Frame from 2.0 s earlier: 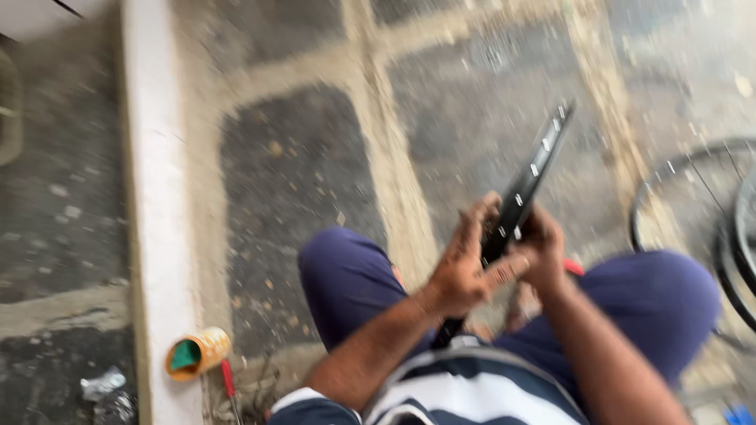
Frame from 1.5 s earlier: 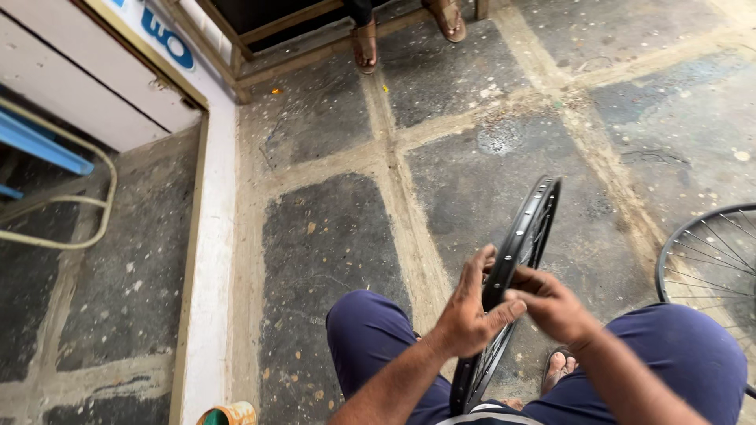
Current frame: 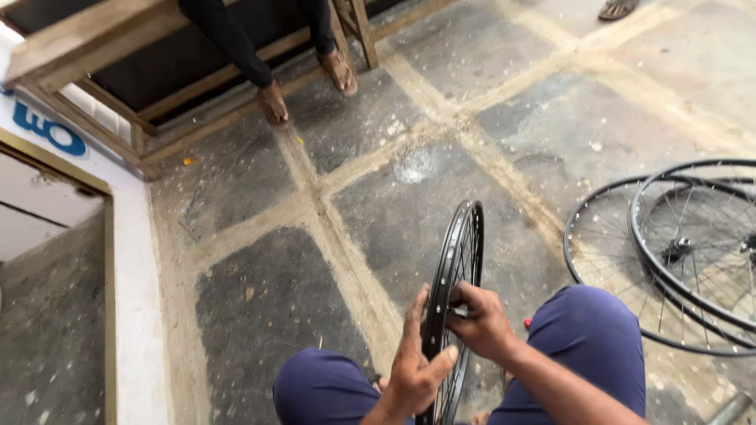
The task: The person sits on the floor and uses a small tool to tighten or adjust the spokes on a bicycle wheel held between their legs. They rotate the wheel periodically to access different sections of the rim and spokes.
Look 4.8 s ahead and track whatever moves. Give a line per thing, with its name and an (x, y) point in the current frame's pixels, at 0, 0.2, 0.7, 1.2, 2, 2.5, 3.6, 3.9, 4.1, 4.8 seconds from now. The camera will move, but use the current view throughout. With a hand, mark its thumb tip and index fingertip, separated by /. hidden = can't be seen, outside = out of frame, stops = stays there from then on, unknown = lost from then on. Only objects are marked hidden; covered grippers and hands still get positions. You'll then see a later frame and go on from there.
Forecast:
black spoked bicycle wheel: (454, 313) (451, 314) (451, 309) (448, 313) (445, 312) (445, 308) (441, 307) (443, 309) (440, 306) (451, 278)
small metal spoke wrench: (458, 309) (463, 310) hidden hidden hidden (457, 311) (456, 313) (455, 314) (453, 315) (442, 319)
left hand: (453, 354)/(425, 289) (453, 347)/(421, 285) (457, 350)/(422, 286) (455, 355)/(418, 290) (448, 345)/(415, 285) (449, 353)/(411, 292) (445, 353)/(411, 292) (445, 353)/(411, 292) (445, 355)/(411, 293) (448, 393)/(425, 338)
right hand: (442, 317)/(446, 302) (453, 314)/(452, 296) (461, 304)/(442, 293) (457, 317)/(441, 296) (450, 310)/(429, 290) (456, 314)/(450, 299) (436, 315)/(447, 303) (449, 322)/(447, 310) (450, 313)/(431, 300) (468, 280)/(459, 276)

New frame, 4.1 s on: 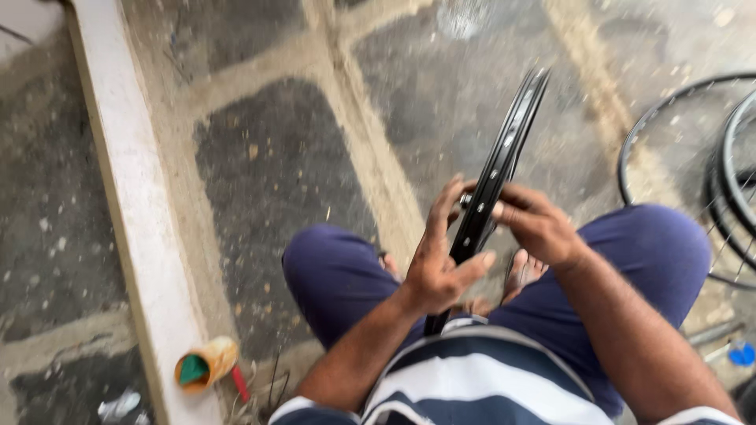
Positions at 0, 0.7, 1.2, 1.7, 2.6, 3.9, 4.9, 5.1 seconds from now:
black spoked bicycle wheel: (487, 203) (504, 168) (470, 199) (478, 188) (472, 207) (483, 207) (498, 206) (496, 204)
small metal spoke wrench: (493, 211) (482, 215) (474, 218) (468, 216) (485, 223) hidden hidden (511, 232)
left hand: (485, 259)/(454, 184) (474, 291)/(460, 235) (472, 252)/(457, 183) (465, 263)/(447, 187) (450, 215)/(474, 211) (467, 216)/(490, 231) (473, 222)/(496, 210) (471, 206)/(485, 198)
right hand: (495, 211)/(472, 192) (525, 173)/(513, 166) (476, 229)/(478, 212) (469, 235)/(476, 218) (474, 228)/(478, 210) (486, 250)/(482, 213) (484, 239)/(489, 209) (470, 226)/(502, 219)

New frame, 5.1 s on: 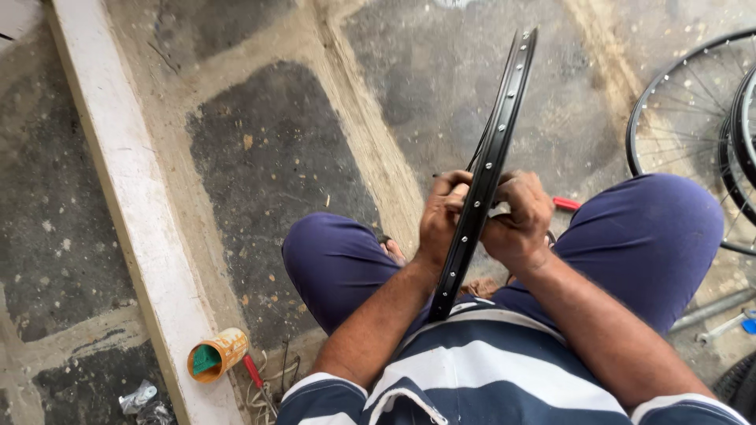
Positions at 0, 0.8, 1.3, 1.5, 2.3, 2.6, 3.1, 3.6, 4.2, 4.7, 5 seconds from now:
black spoked bicycle wheel: (483, 181) (466, 178) (461, 184) (456, 184) (459, 183) (461, 186) (445, 183) (440, 188) (450, 193) (454, 185) (448, 188)
small metal spoke wrench: (499, 209) (478, 176) hidden hidden hidden hidden (467, 183) hidden hidden hidden hidden
left hand: (459, 185)/(473, 176) (465, 221)/(443, 149) (466, 230)/(429, 155) (471, 234)/(426, 157) (460, 222)/(450, 171) (463, 237)/(430, 198) (454, 217)/(419, 164) (452, 224)/(416, 151) (473, 231)/(414, 161) (476, 229)/(419, 158) (472, 230)/(430, 163)
right hand: (458, 206)/(489, 196) (482, 182)/(478, 166) (460, 172)/(476, 174) (472, 191)/(478, 180) (464, 189)/(459, 163) (472, 160)/(461, 167) (473, 201)/(474, 187) (457, 186)/(438, 179) (451, 201)/(452, 179) (449, 193)/(453, 175) (476, 204)/(465, 181)

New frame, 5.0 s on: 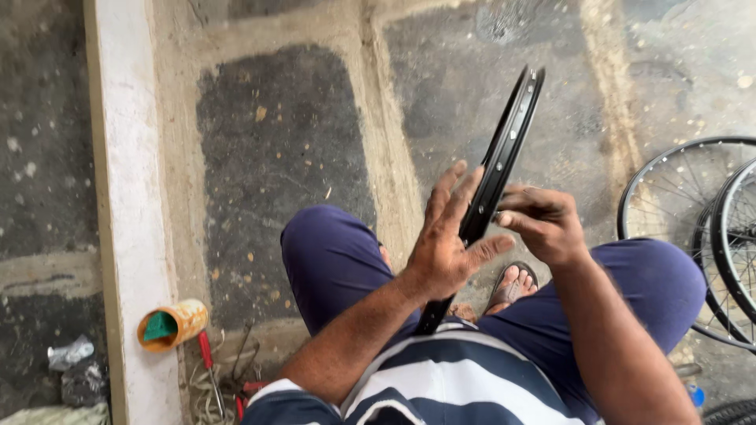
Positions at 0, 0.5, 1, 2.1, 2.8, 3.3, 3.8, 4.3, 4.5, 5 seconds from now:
right hand: (506, 223)/(500, 198) (483, 228)/(479, 209) (490, 228)/(478, 199) (472, 214)/(472, 197) (481, 216)/(493, 200) (485, 223)/(467, 196) (487, 215)/(479, 199) (475, 211)/(497, 202) (482, 214)/(486, 201) (493, 210)/(469, 193)

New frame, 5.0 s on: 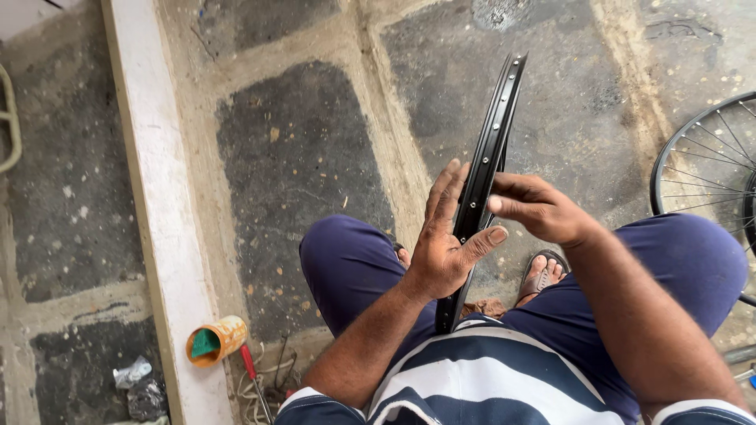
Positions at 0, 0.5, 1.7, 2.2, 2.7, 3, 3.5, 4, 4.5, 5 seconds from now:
black spoked bicycle wheel: (481, 195) (481, 193) (485, 198) (489, 196) (490, 191) (492, 189) (490, 193) (497, 165) (489, 184) (493, 188)
small metal spoke wrench: hidden (513, 180) hidden hidden hidden hidden hidden (520, 135) (516, 157) (513, 179)
left hand: (502, 235)/(465, 165) (485, 235)/(466, 161) (502, 266)/(467, 191) (502, 265)/(470, 190) (502, 264)/(468, 189) (506, 262)/(473, 189) (501, 265)/(469, 191) (476, 276)/(459, 231) (492, 232)/(467, 174) (499, 240)/(455, 175)
right hand: (494, 200)/(469, 186) (521, 197)/(519, 183) (499, 213)/(479, 191) (489, 219)/(488, 198) (499, 201)/(477, 186) (484, 207)/(502, 200) (487, 213)/(486, 190) (533, 145)/(523, 138) (500, 199)/(494, 185) (469, 195)/(472, 175)

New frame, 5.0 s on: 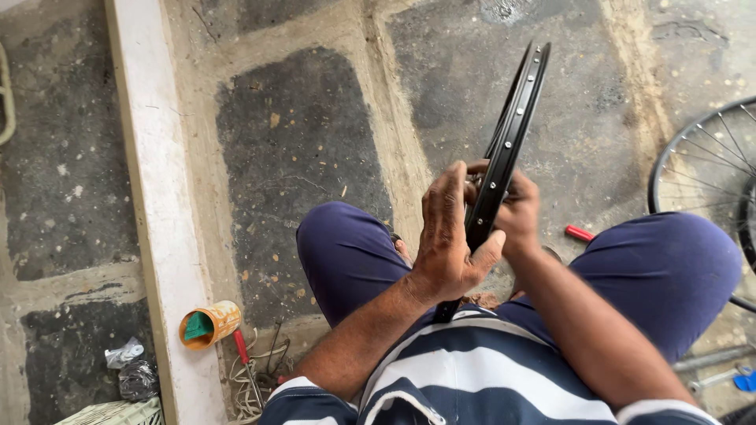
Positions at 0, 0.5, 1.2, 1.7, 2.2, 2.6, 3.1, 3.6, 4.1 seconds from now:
black spoked bicycle wheel: (494, 183) (487, 189) (492, 193) (490, 189) (495, 176) (482, 186) (477, 189) (476, 193) (491, 181)
small metal spoke wrench: (514, 174) (509, 196) hidden hidden hidden (493, 183) hidden hidden hidden
left hand: (498, 235)/(456, 167) (452, 203)/(474, 175) (480, 187)/(507, 196) (487, 192)/(509, 182) (492, 281)/(471, 214) (479, 229)/(462, 151) (498, 224)/(453, 157) (497, 230)/(462, 158) (505, 238)/(470, 163)
right hand: (469, 189)/(473, 169) (489, 190)/(500, 179) (493, 219)/(487, 179) (492, 216)/(485, 169) (499, 186)/(498, 159) (496, 194)/(496, 173) (473, 170)/(483, 175) (487, 200)/(475, 180) (470, 186)/(470, 167)

